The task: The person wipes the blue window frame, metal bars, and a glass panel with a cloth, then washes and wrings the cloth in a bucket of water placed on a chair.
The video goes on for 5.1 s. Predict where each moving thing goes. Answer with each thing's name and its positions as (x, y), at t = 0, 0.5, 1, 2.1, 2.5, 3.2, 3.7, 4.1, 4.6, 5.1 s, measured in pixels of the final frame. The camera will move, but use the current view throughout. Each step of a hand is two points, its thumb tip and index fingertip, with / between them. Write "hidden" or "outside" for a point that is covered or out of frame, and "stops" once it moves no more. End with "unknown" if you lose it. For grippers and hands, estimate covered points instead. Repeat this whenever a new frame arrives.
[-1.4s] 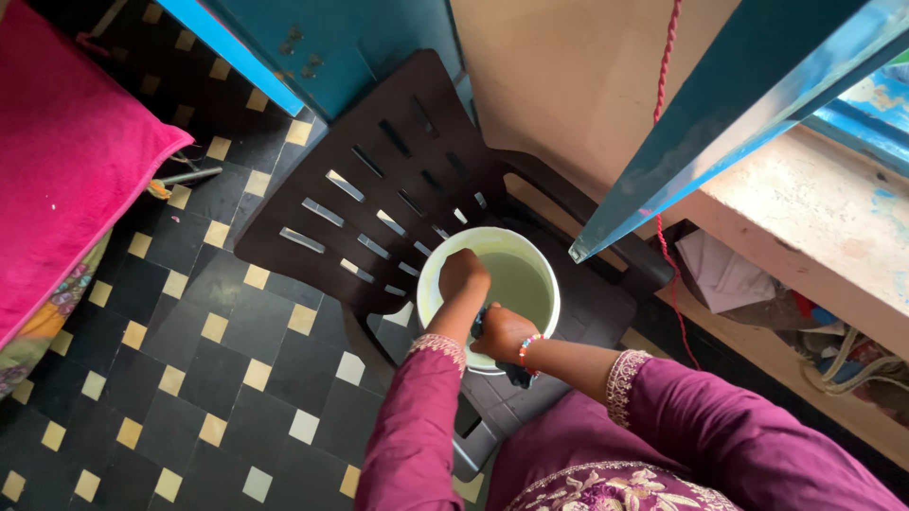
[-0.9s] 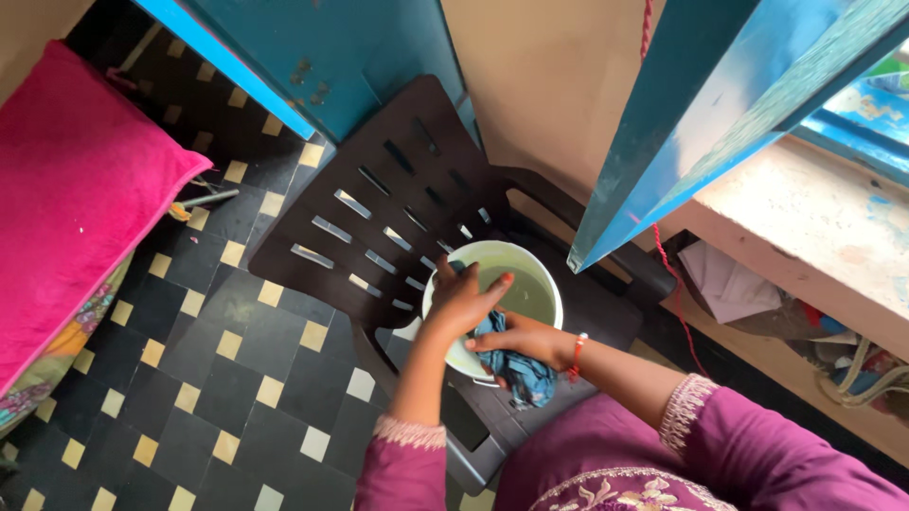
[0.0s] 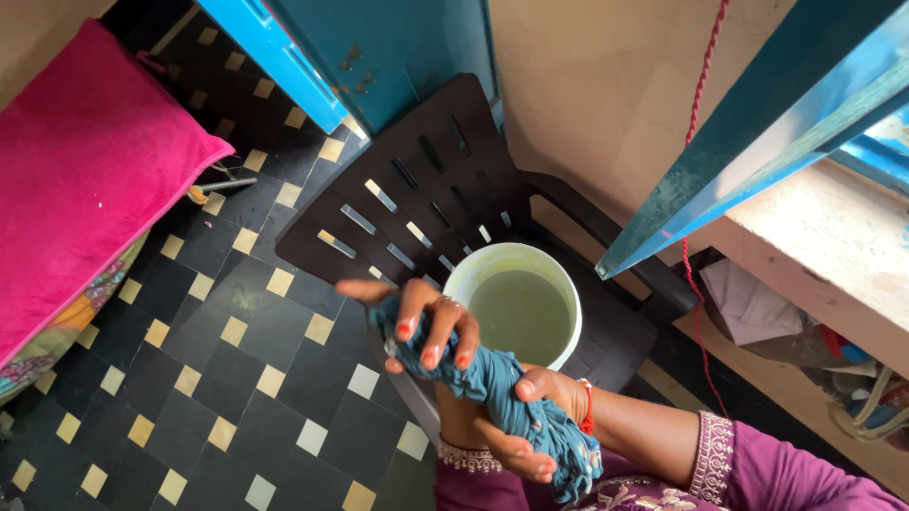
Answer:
blue cloth: (490, 380) (504, 373) (515, 342) (484, 333) (503, 384) (504, 361) (471, 344) (476, 373) (489, 362) (523, 291)
left hand: (394, 367)/(361, 292) (466, 297)/(455, 301) (516, 275)/(508, 278) (505, 272)/(459, 242) (633, 428)/(659, 410) (477, 438)/(461, 432) (449, 293)/(446, 313) (494, 313)/(487, 319) (533, 309)/(524, 313) (546, 285)/(533, 288)
right hand: (524, 387)/(526, 449) (489, 405)/(487, 396) (501, 356)/(517, 355) (502, 299)/(474, 297) (490, 381)/(462, 394) (515, 279)/(538, 280) (490, 428)/(509, 416) (440, 487)/(438, 462) (450, 442)/(445, 423) (445, 382)/(432, 373)

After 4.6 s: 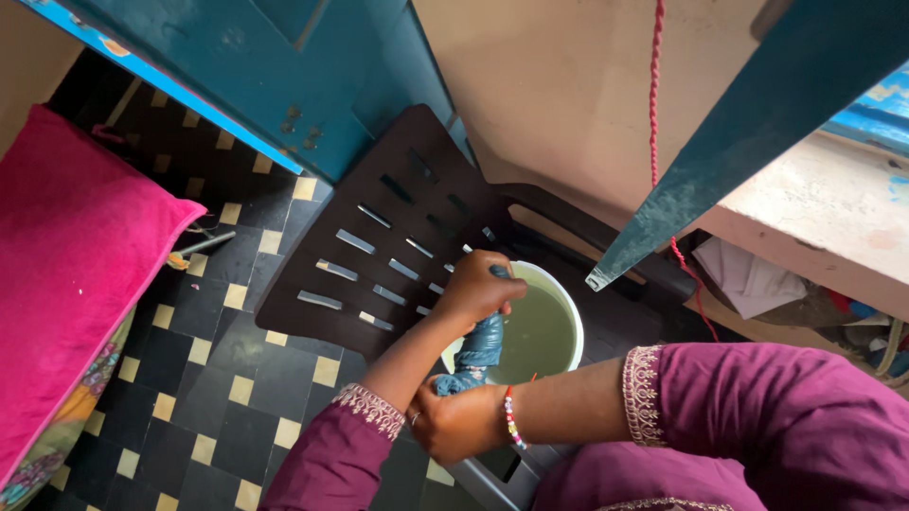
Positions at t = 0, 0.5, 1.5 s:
blue cloth: (480, 345) (516, 270) (461, 353)
left hand: (522, 288)/(513, 293) (534, 263)/(521, 267) (380, 318)/(350, 295)
right hand: (446, 428)/(440, 409) (446, 366)/(432, 358) (484, 336)/(486, 295)

